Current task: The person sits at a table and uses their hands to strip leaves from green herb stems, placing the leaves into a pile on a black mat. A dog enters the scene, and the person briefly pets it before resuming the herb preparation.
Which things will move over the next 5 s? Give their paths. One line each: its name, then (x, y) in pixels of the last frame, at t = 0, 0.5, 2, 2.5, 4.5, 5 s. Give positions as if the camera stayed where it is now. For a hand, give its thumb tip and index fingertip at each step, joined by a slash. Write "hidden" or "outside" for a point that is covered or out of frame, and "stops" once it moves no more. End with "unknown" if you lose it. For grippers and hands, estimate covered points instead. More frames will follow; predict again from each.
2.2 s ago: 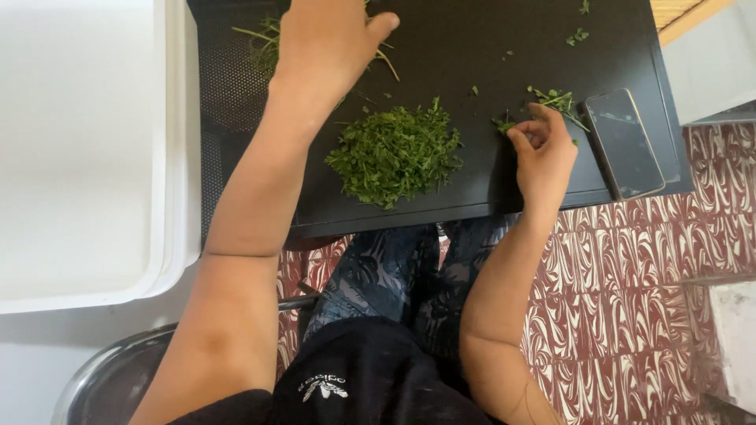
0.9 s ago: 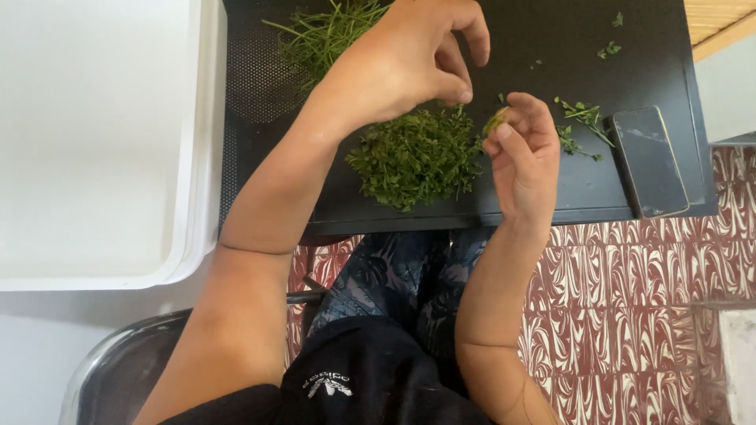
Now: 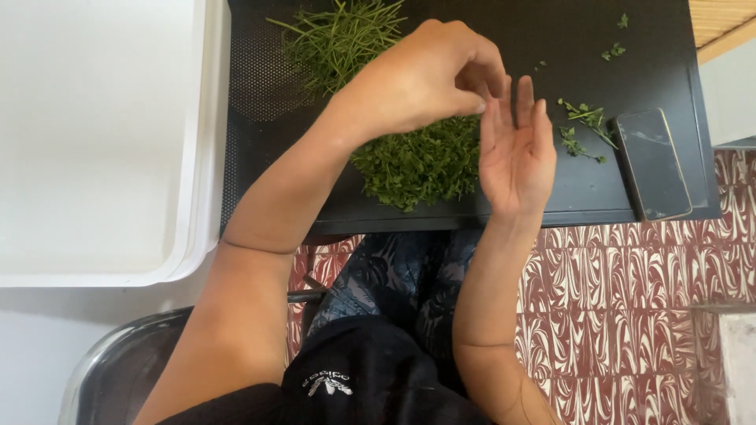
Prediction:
thin herb sprig: (579, 148) (579, 148) hidden (575, 151) (475, 74) hidden
left hand: (471, 104)/(497, 104) (466, 111)/(492, 107) (444, 53)/(457, 56) (436, 33)/(437, 16) (488, 50)/(475, 59) unknown
right hand: (540, 109)/(524, 83) (481, 188)/(477, 179) (559, 139)/(569, 127) (590, 153)/(588, 155) (491, 125)/(523, 113) (529, 129)/(552, 103)

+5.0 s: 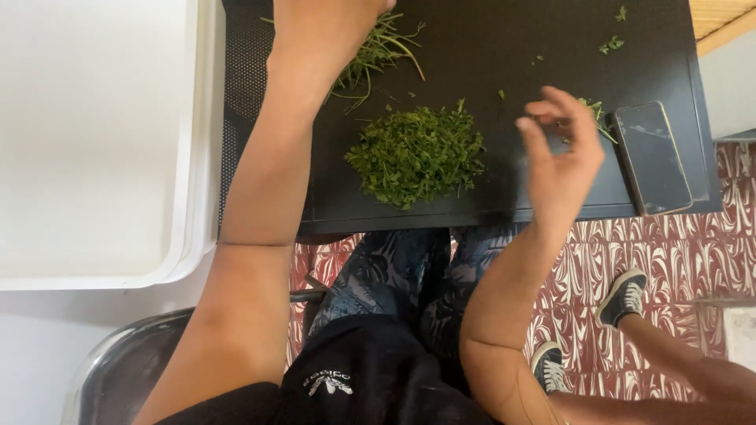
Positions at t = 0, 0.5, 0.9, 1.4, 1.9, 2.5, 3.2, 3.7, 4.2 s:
long leafy herb sprig: (597, 116) (597, 116) (597, 116) (597, 116) (597, 116) (578, 112) (570, 110) (573, 98) (575, 101)
right hand: (523, 122)/(546, 95) (569, 138)/(596, 117) (566, 133)/(596, 113) (590, 122)/(607, 111) (509, 115)/(520, 80) (600, 119)/(619, 85) (594, 104)/(598, 85) (600, 107)/(596, 93) (607, 112)/(608, 104)

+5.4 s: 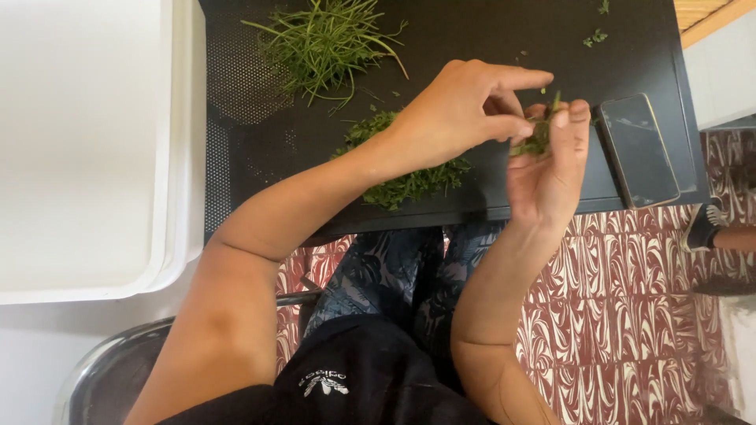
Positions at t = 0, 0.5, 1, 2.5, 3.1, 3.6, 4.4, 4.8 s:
bunch of stripped herb stems: (325, 45) (325, 45) (325, 45) (325, 45) (325, 45) (325, 45) (269, 57) (282, 32)
long leafy herb sprig: (541, 128) (458, 47) hidden hidden hidden hidden hidden hidden
loose herb leaf scraps: (595, 38) (595, 38) (595, 38) (595, 38) (600, 26) (418, 45) hidden hidden
left hand: (529, 133)/(553, 81) (456, 27)/(459, 17) outside/(345, 7) outside outside outside (301, 52)/(291, 28) (336, 45)/(337, 27)
right hand: (561, 118)/(573, 109) (603, 123)/(606, 107) (519, 134)/(558, 101) (468, 3)/outside (600, 34)/(598, 5) (429, 41)/(420, 26) (338, 93)/outside (338, 77)/(329, 31)

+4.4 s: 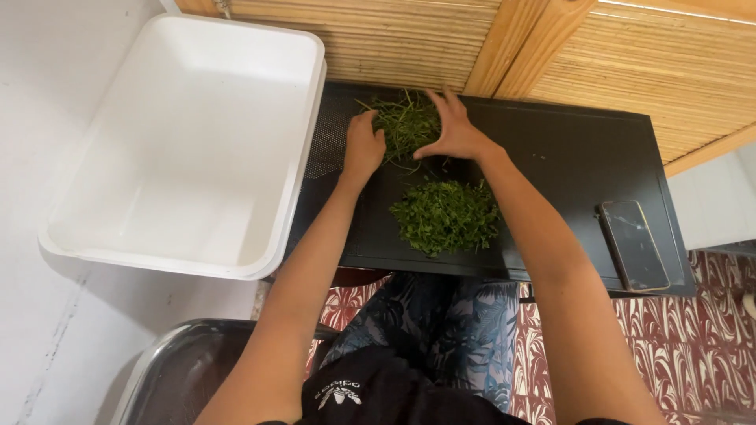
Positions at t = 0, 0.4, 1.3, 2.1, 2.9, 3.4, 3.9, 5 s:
bunch of stripped herb stems: (405, 128) (408, 118) (513, 90) (476, 113) (503, 101) (553, 107) (560, 103) (558, 103)
left hand: (380, 129)/(376, 112) (407, 129)/(409, 117) (404, 110)/(410, 99) (472, 140)/(467, 114) (503, 118)/(497, 111) (466, 136)/(459, 133) (512, 104)/(520, 92) (463, 155)/(467, 156)
right hand: (408, 159)/(426, 89) (401, 150)/(402, 119) (503, 104)/(526, 90) (472, 136)/(480, 106) (492, 116)/(490, 116) (537, 110)/(538, 114) (536, 102)/(552, 108) (544, 101)/(548, 116)

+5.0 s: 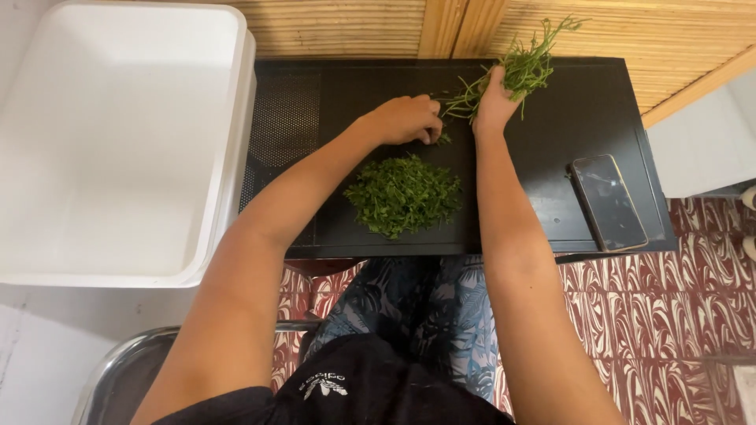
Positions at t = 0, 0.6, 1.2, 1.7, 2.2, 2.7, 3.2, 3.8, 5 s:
bunch of stripped herb stems: (522, 71) (510, 62) (530, 71) (549, 80) (529, 71) (530, 66) (525, 68) (524, 66) (538, 70)
left hand: (426, 141)/(429, 141) (483, 52)/(475, 43) (404, 98)/(403, 99) (462, 109)/(460, 105) (452, 63)/(438, 56) (497, 58)/(482, 46) (423, 124)/(421, 116) (419, 102)/(421, 85) (430, 76)/(429, 72)
right hand: (509, 69)/(519, 83) (483, 57)/(495, 53) (538, 100)/(525, 73) (566, 101)/(552, 85) (536, 68)/(529, 62) (511, 53)/(517, 75) (527, 65)/(523, 63) (524, 60)/(522, 61) (528, 52)/(511, 80)

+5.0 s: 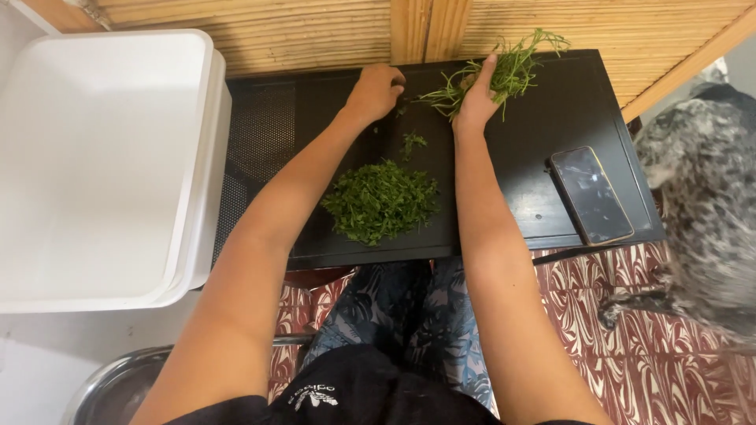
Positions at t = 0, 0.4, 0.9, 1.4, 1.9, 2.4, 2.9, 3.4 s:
bunch of stripped herb stems: (508, 74) (517, 80) (517, 80) (520, 84) (542, 102) outside outside outside
small clump of herb leaves: (412, 143) (406, 156) (392, 148) hidden hidden hidden hidden hidden
left hand: (404, 87)/(403, 83) (403, 154)/(411, 155) (389, 128)/(397, 132) (426, 135)/(437, 142) (378, 126)/(399, 126) (483, 375)/(485, 381) (472, 337)/(474, 339) (477, 336)/(481, 339)
right hand: (495, 57)/(484, 86) (505, 58)/(489, 83) (505, 60)/(486, 83) (513, 69)/(494, 85) (557, 69)/(536, 82) outside outside outside

